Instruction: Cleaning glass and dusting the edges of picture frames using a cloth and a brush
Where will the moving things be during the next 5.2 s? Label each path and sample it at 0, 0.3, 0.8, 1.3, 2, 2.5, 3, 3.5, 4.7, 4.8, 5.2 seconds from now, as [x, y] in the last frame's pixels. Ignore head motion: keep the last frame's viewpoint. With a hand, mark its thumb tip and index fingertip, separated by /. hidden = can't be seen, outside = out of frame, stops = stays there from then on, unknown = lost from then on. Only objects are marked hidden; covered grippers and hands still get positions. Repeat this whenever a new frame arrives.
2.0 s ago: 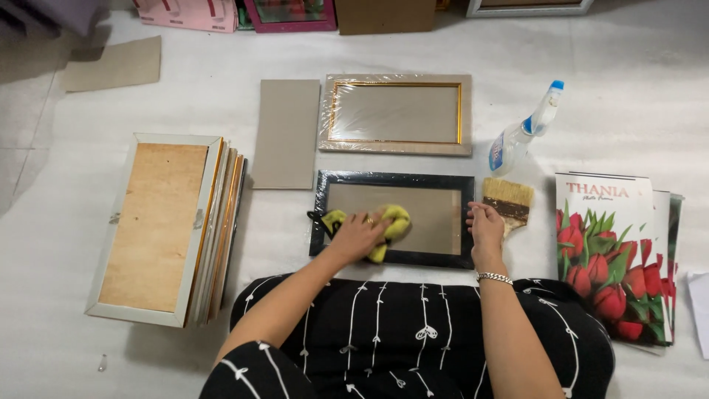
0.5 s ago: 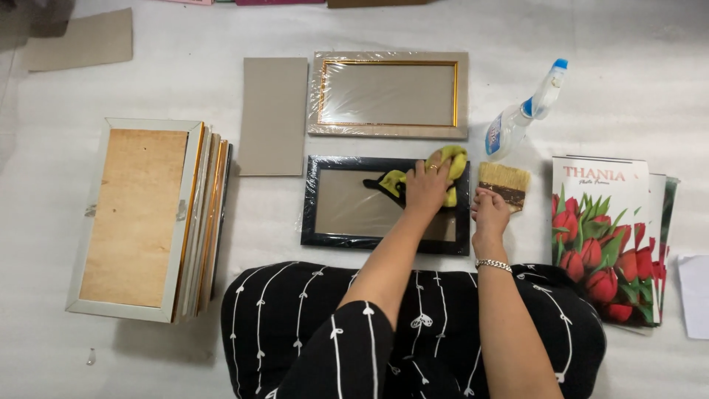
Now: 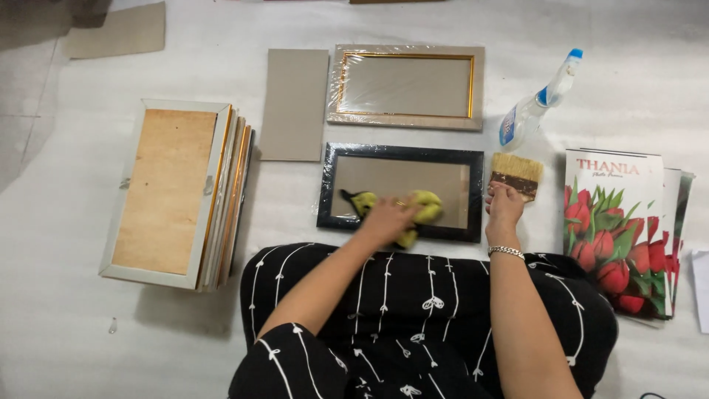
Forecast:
yellow cloth with black trim: [399, 211] [314, 200] [275, 215] stops
black picture frame: [401, 193] [401, 193] [403, 190] [407, 199] [407, 184] [413, 165] [404, 130] [402, 119] [409, 88] [406, 89] [401, 90]
left hand: [412, 224]/[420, 207] [329, 203]/[330, 181] [342, 202]/[330, 177] [332, 193]/[325, 192] [329, 179]/[322, 165] [326, 160]/[326, 161] [325, 154]/[320, 152] [335, 142]/[328, 148] [351, 115]/[338, 108] [349, 116]/[335, 110] [335, 145]/[310, 132]
right hand: [498, 187]/[495, 183] [497, 191]/[494, 187] [476, 200]/[488, 188] [488, 200]/[495, 192] [508, 189]/[504, 175] [475, 191]/[498, 175] [478, 168]/[489, 160] [480, 154]/[488, 155] [470, 122]/[495, 119] [464, 125]/[490, 121] [422, 164]/[439, 139]

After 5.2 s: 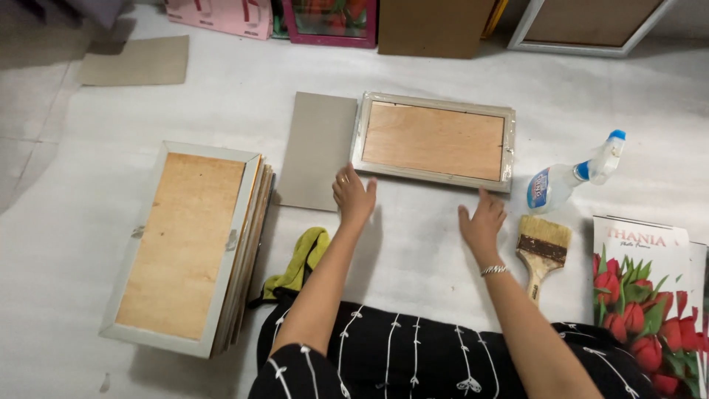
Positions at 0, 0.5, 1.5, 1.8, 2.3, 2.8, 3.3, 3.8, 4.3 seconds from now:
ornate gold picture frame: [182, 245] [182, 245] [199, 230] [229, 236] [429, 248] [457, 239] [470, 252] [469, 254] [475, 250]
left hand: [374, 181]/[348, 164] [303, 264]/[285, 247] [219, 310]/[195, 309] [218, 318]/[193, 309] [336, 249]/[329, 219] [366, 235]/[363, 210] [354, 221]/[371, 226] [371, 219]/[375, 216] [369, 235]/[368, 216]
right hand: [459, 209]/[482, 187] [413, 255]/[410, 242] [288, 149]/[302, 128] [338, 168]/[360, 152] [506, 274]/[522, 276] [509, 269]/[525, 272] [544, 267]/[541, 247] [562, 276]/[537, 257] [602, 245]/[562, 253]

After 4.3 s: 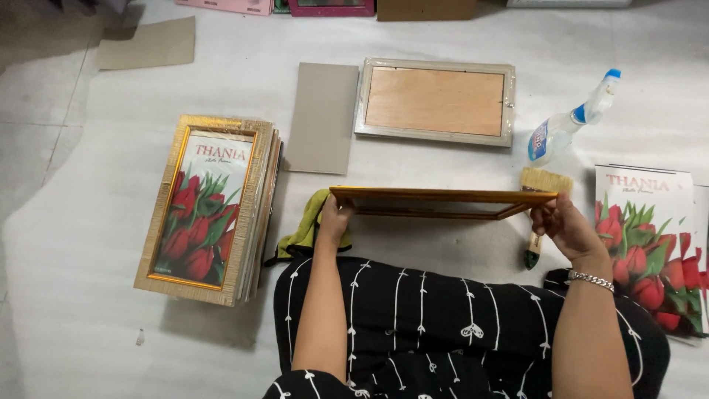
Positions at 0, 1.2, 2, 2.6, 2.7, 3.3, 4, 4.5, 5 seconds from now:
wide wooden paintbrush: [542, 203] [542, 203] [542, 203] [542, 203] [542, 203] [542, 203] [542, 203] [542, 203] [552, 193]
left hand: [353, 210]/[351, 193] [357, 193]/[360, 204] [360, 198]/[356, 197] [352, 185]/[353, 187] [350, 189]/[352, 188] [358, 192]/[360, 198] [366, 202]/[355, 192] [365, 201]/[352, 191] [351, 203]/[340, 192]
right hand: [567, 189]/[535, 204] [524, 187]/[515, 201] [501, 207]/[505, 213] [519, 193]/[510, 192] [520, 194]/[512, 190] [532, 191]/[517, 190] [502, 205]/[514, 195] [502, 206]/[513, 193] [542, 227]/[571, 217]

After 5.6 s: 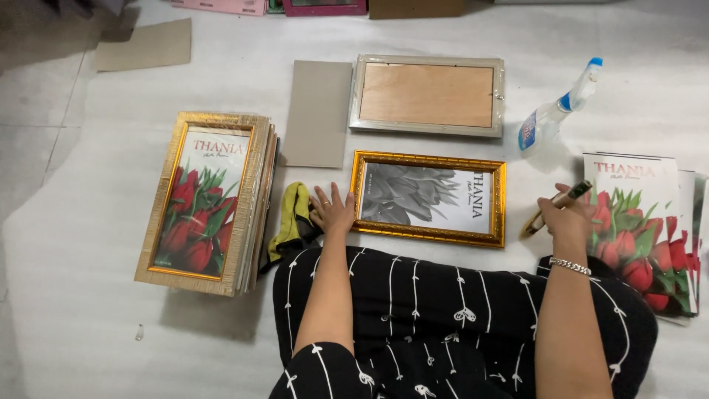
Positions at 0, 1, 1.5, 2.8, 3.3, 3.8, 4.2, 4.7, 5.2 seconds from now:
wide wooden paintbrush: [552, 211] [493, 201] [507, 208] [477, 202] [372, 165] [369, 135] [422, 160] [406, 159] [454, 163]
right hand: [542, 203]/[555, 188] [479, 203]/[480, 193] [505, 221]/[502, 208] [479, 210]/[483, 200] [368, 172]/[375, 167] [370, 147]/[372, 131] [431, 176]/[423, 159] [412, 175]/[406, 156] [465, 182]/[454, 163]

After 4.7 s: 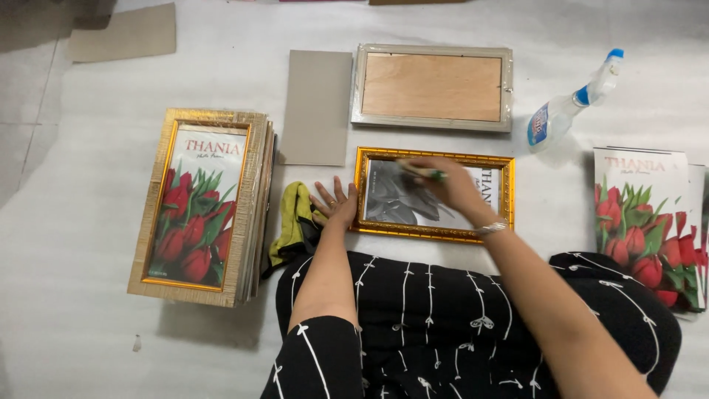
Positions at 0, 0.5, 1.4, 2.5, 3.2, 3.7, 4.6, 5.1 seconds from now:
wide wooden paintbrush: [418, 170] [466, 171] [464, 208] [413, 203] [399, 168] [394, 181] [377, 142] [509, 172]
right hand: [417, 179]/[412, 159] [472, 185]/[461, 165] [461, 213]/[452, 197] [407, 208]/[395, 196] [388, 174]/[393, 159] [380, 183]/[380, 169] [359, 141]/[372, 124] [499, 163]/[514, 156]

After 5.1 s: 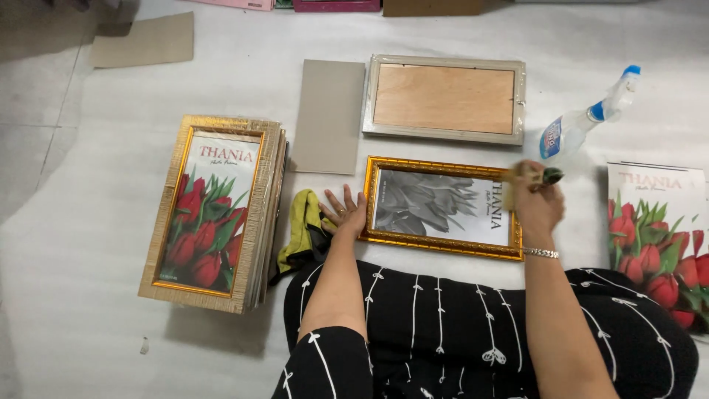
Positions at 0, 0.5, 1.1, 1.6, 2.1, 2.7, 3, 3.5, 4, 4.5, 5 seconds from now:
wide wooden paintbrush: [525, 184] [396, 183] [507, 193] [455, 212] [422, 209] [572, 207] [500, 216] [459, 224] [433, 217] [411, 208] [403, 192]
right hand: [515, 175]/[530, 168] [389, 178]/[397, 163] [495, 195]/[499, 180] [448, 211]/[453, 193] [415, 209]/[422, 188] [544, 209]/[555, 203] [499, 208]/[501, 199] [456, 215]/[454, 206] [429, 207]/[426, 196] [406, 200]/[404, 186] [397, 186]/[397, 172]

